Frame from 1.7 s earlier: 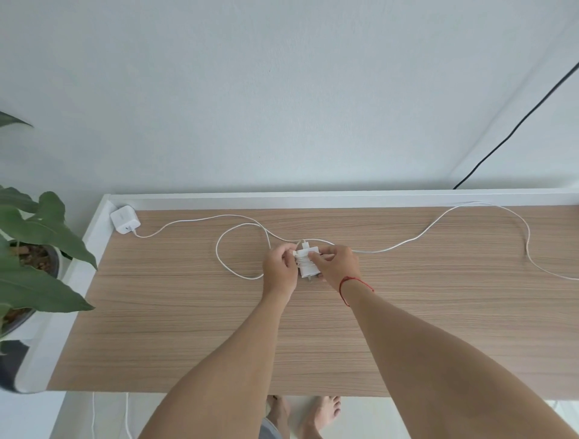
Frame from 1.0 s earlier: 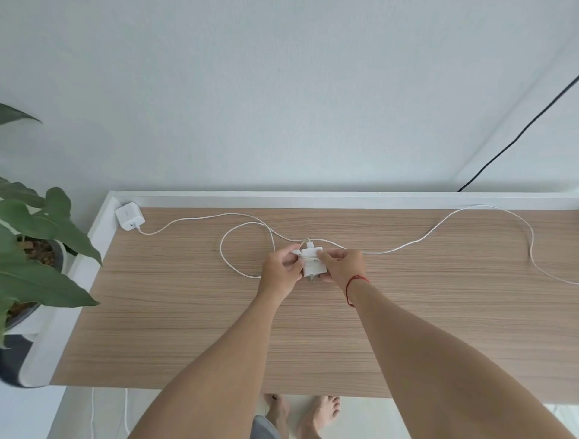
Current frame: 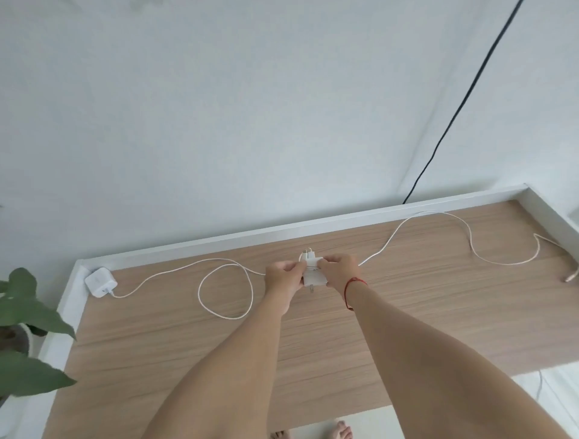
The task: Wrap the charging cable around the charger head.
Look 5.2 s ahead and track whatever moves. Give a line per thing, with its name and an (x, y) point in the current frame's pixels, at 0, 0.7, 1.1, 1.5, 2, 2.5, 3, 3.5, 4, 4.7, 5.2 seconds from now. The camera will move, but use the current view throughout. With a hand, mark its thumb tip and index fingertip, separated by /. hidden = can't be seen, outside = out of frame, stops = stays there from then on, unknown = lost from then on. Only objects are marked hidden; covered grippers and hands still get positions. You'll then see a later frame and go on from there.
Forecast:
white charger with bundled cable: (313, 270) (463, 278) (475, 292) stops
white charger with long cable: (100, 282) (100, 282) (100, 282) (100, 282) (100, 282) (100, 282) (96, 279) (139, 281) (252, 266) (309, 266) (290, 241)
left hand: (303, 263)/(304, 264) (460, 267)/(452, 272) (476, 281)/(461, 286) (450, 272)/(455, 281) (289, 247)/(287, 244) (133, 287)/(132, 281) (97, 299)/(110, 275) (150, 286)/(151, 276) (257, 247)/(254, 259) (311, 260)/(315, 256) (289, 237)/(291, 222)
right hand: (322, 262)/(314, 261) (469, 272)/(462, 282) (481, 286)/(476, 296) (499, 268)/(512, 278) (323, 245)/(322, 229) (169, 274)/(172, 259) (130, 289)/(132, 290) (135, 255)/(138, 267) (270, 228)/(273, 236) (305, 227)/(307, 239) (298, 219)/(297, 228)

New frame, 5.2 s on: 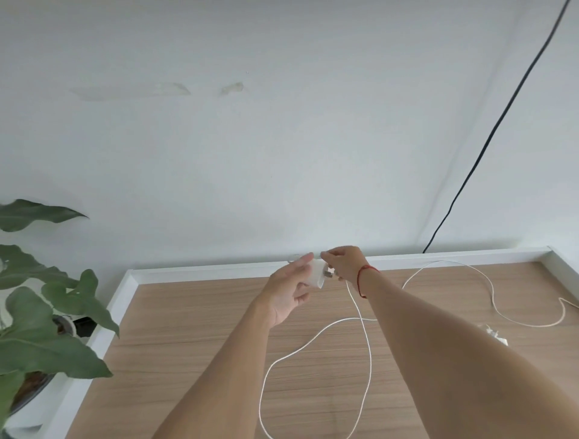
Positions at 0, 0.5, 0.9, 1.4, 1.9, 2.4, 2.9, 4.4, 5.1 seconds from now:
white charger with long cable: (314, 272) (300, 267) (303, 268) (310, 265) (318, 265) (314, 242) (299, 264) (287, 265) (291, 259)
left hand: (314, 267)/(316, 255) (302, 261)/(304, 257) (301, 268)/(304, 257) (311, 269)/(312, 260) (319, 259)/(320, 263) (310, 236)/(316, 238) (299, 256)/(304, 264) (292, 255)/(295, 263) (285, 246)/(294, 251)
right hand: (323, 254)/(321, 262) (310, 279)/(302, 282) (310, 285)/(307, 287) (312, 275)/(308, 285) (309, 241)/(312, 254) (316, 250)/(314, 251) (300, 279)/(296, 288) (287, 263)/(298, 278) (278, 237)/(287, 250)

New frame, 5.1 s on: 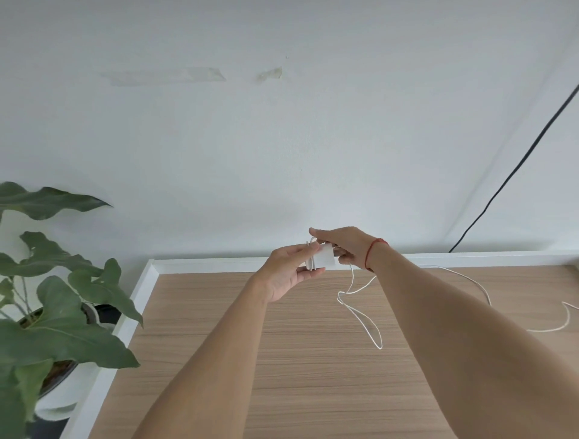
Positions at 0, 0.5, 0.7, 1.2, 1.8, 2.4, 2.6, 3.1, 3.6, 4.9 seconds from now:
white charger with long cable: (320, 256) (312, 254) (306, 260) (314, 256) (312, 252) (311, 236) (310, 246) (293, 251) (299, 252) (293, 250)
left hand: (317, 244)/(325, 249) (306, 242)/(313, 248) (302, 244)/(307, 250) (313, 239)/(317, 246) (309, 238)/(316, 246) (311, 228)/(317, 231) (308, 232)/(313, 238) (297, 240)/(300, 247) (291, 233)/(302, 245) (294, 239)/(295, 247)
right hand: (309, 234)/(315, 247) (317, 267)/(315, 274) (317, 275)/(319, 284) (307, 238)/(311, 248) (299, 226)/(307, 237) (315, 255)/(317, 266) (311, 263)/(312, 278) (301, 255)/(303, 266) (295, 217)/(299, 234) (296, 277)/(297, 283)

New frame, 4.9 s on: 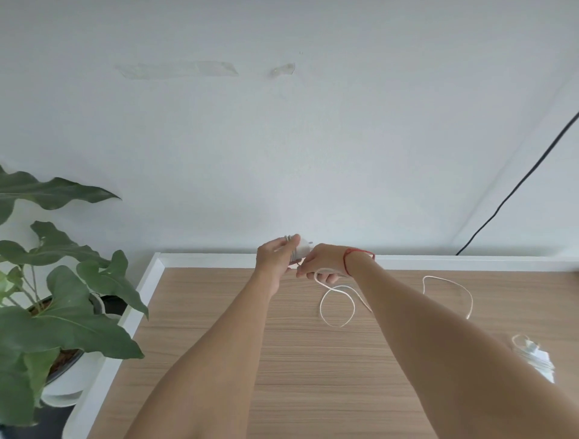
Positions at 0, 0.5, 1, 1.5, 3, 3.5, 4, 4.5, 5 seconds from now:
white charger with long cable: (299, 248) (306, 248) (315, 239) (307, 239) (302, 250) (307, 251) (308, 243) (297, 243) (287, 251)
left hand: (300, 236)/(301, 245) (312, 236)/(314, 244) (325, 229)/(325, 233) (313, 231)/(314, 235) (299, 237)/(303, 242) (314, 243)/(312, 244) (306, 236)/(309, 237) (298, 232)/(299, 238) (295, 244)/(292, 252)
right hand: (301, 275)/(302, 280) (309, 265)/(319, 266) (317, 226)/(326, 233) (321, 219)/(320, 222) (305, 228)/(304, 242) (302, 224)/(307, 238) (316, 236)/(321, 247) (302, 262)/(296, 272) (286, 248)/(291, 262)

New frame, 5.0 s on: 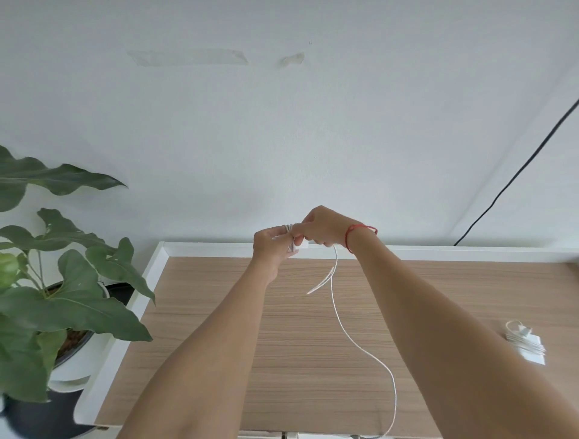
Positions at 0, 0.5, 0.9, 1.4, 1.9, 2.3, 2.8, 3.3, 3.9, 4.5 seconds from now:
white charger with long cable: (293, 237) (280, 220) (291, 203) (277, 183) (277, 185) (282, 195) (285, 177) (282, 177) (275, 189) (288, 202)
left hand: (300, 231)/(298, 238) (284, 206)/(286, 213) (293, 194)/(296, 198) (277, 175)/(281, 185) (271, 161)/(280, 175) (286, 189)/(290, 187) (285, 168)/(289, 170) (284, 168)/(282, 169) (290, 187)/(284, 197) (296, 199)/(296, 198)
right hand: (293, 233)/(298, 247) (267, 195)/(282, 207) (293, 181)/(296, 195) (274, 213)/(276, 216) (265, 160)/(277, 176) (271, 175)/(288, 180) (295, 183)/(308, 195) (314, 220)/(311, 225) (285, 196)/(287, 209) (282, 185)/(290, 196)

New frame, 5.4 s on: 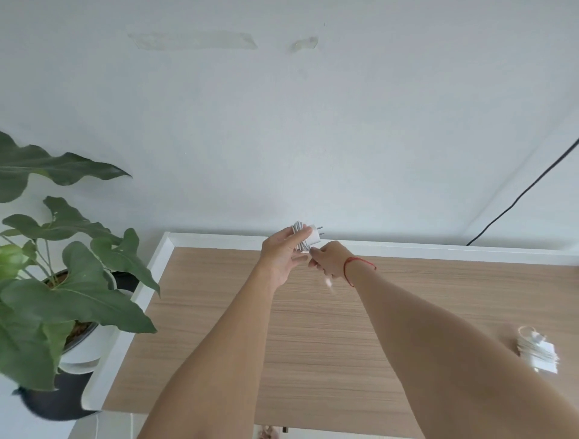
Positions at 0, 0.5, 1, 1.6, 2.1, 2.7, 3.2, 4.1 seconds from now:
white charger with long cable: (306, 236) (304, 241) (317, 241) (318, 207) (306, 234) (301, 267) (317, 262) (328, 288)
left hand: (313, 231)/(312, 230) (318, 237)/(308, 235) (319, 224)/(319, 234) (320, 198)/(323, 201) (312, 227)/(312, 228) (309, 262)/(307, 262) (321, 253)/(319, 255) (338, 288)/(335, 287)
right hand: (313, 250)/(311, 269) (321, 231)/(318, 246) (309, 213)/(317, 227) (325, 217)/(328, 228) (307, 252)/(311, 268) (311, 271)/(319, 280) (315, 250)/(329, 260) (329, 277)/(335, 293)

